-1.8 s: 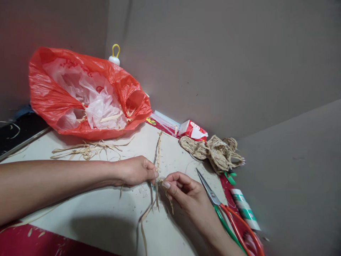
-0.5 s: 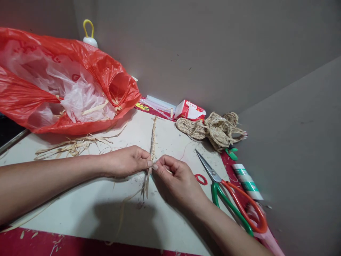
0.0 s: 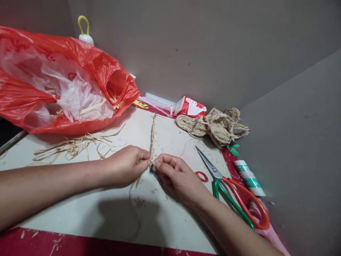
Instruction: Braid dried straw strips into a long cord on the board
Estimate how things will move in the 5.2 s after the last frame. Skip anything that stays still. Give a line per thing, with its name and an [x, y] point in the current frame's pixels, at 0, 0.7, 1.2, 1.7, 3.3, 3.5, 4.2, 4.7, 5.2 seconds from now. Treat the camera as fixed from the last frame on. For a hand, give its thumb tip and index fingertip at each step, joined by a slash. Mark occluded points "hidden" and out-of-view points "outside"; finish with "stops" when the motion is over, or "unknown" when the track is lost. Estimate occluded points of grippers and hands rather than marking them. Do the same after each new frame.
left hand: [151, 164]/[141, 171] [156, 168]/[150, 183] [157, 167]/[148, 175] [158, 165]/[152, 177] [153, 166]/[153, 170] [153, 170]/[153, 179] [155, 168]/[149, 175] [157, 168]/[147, 175] [161, 167]/[152, 179]
right hand: [154, 162]/[158, 171] [154, 171]/[152, 182] [151, 188]/[144, 187] [156, 159]/[152, 168] [151, 163]/[153, 177] [152, 165]/[154, 177] [154, 170]/[155, 181] [159, 171]/[165, 184] [151, 186]/[150, 192]

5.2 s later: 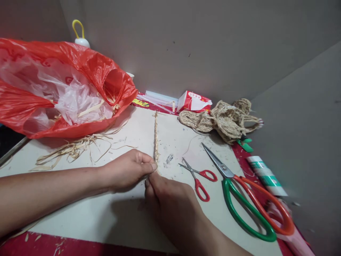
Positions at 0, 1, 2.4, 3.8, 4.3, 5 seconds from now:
bunch of loose straw strips: [75, 148] [75, 148] [75, 148] hidden [65, 161] [48, 195]
left hand: [161, 168]/[152, 180] [165, 169]/[157, 180] [150, 158]/[151, 165] [102, 141]/[102, 146] [79, 124]/[72, 127] [39, 122]/[45, 139]
right hand: [152, 188]/[151, 194] [156, 160]/[157, 178] [152, 167]/[150, 178] [152, 173]/[158, 181] [151, 178]/[158, 180] [148, 175]/[156, 178]

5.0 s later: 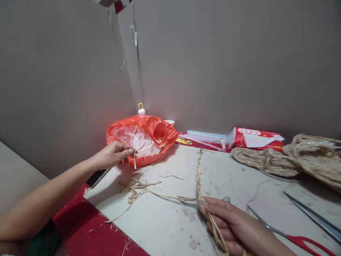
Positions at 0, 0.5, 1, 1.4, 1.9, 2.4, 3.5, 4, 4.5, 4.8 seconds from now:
braided straw cord: [199, 183] [200, 188] [206, 190] [208, 188] [202, 182] [207, 188] [200, 185] stops
bunch of loose straw strips: [134, 188] [126, 191] [137, 196] [140, 175] [145, 182] [144, 181] [125, 179] [128, 181] [130, 185] [150, 167]
left hand: [136, 152]/[134, 160] [122, 166]/[123, 163] [131, 203]/[132, 187] [138, 164]/[138, 165] [147, 174]/[144, 177] [149, 171]/[144, 167] [129, 162]/[127, 171] [130, 164]/[131, 160] [129, 186]/[132, 175] [141, 173]/[147, 158]
right hand: [196, 203]/[207, 211] [194, 207]/[204, 213] [199, 210]/[212, 214] [206, 210]/[217, 211] [205, 206]/[216, 209] [204, 210]/[216, 212] [200, 207]/[208, 207] stops

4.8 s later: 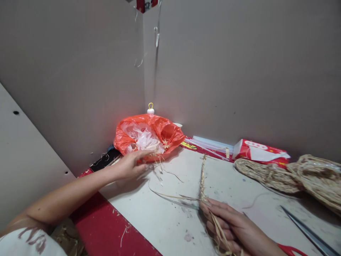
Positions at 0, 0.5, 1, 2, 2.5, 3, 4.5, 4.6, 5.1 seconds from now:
bunch of loose straw strips: [156, 162] [151, 168] stops
single straw strip: hidden [130, 169] [129, 162] [116, 183] [118, 184] [125, 184] [154, 212] [154, 213] [165, 213]
left hand: [147, 166]/[154, 154] [132, 162]/[131, 162] [130, 164]/[128, 166] [114, 179]/[113, 186] [116, 183]/[117, 187] [125, 181]/[123, 184] [198, 209]/[188, 208] [198, 208]/[189, 205] [198, 200]/[192, 204]

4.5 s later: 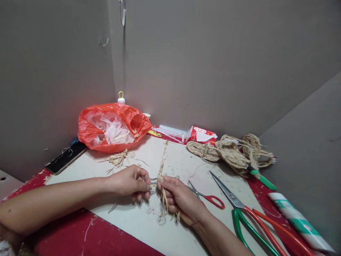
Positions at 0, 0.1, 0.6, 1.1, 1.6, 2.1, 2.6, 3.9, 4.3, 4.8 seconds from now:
single straw strip: [118, 200] [119, 201] [130, 198] [133, 205] [136, 201] [140, 206] [138, 207] hidden hidden hidden
left hand: [156, 188]/[150, 188] [156, 186]/[150, 186] [157, 180]/[153, 185] [155, 182]/[156, 188] [158, 172]/[156, 178] [158, 175]/[160, 186] [155, 180]/[161, 187] [157, 178]/[159, 181] [155, 178]/[156, 180] [158, 179]/[157, 177]

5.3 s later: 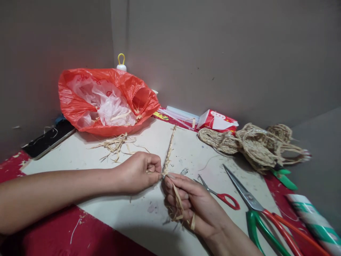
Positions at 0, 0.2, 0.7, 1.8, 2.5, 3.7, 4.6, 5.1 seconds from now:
left hand: [160, 177]/[157, 180] [156, 178]/[154, 184] [165, 176]/[160, 179] [169, 173]/[162, 178] [166, 179]/[163, 183] [172, 175]/[161, 179] [168, 172]/[167, 181] [161, 180]/[159, 190]
right hand: [168, 178]/[172, 185] [168, 179]/[173, 185] [166, 177]/[173, 189] [163, 177]/[165, 192] [170, 186]/[172, 197] [158, 210]/[162, 217] [169, 174]/[178, 193] [165, 178]/[166, 191]

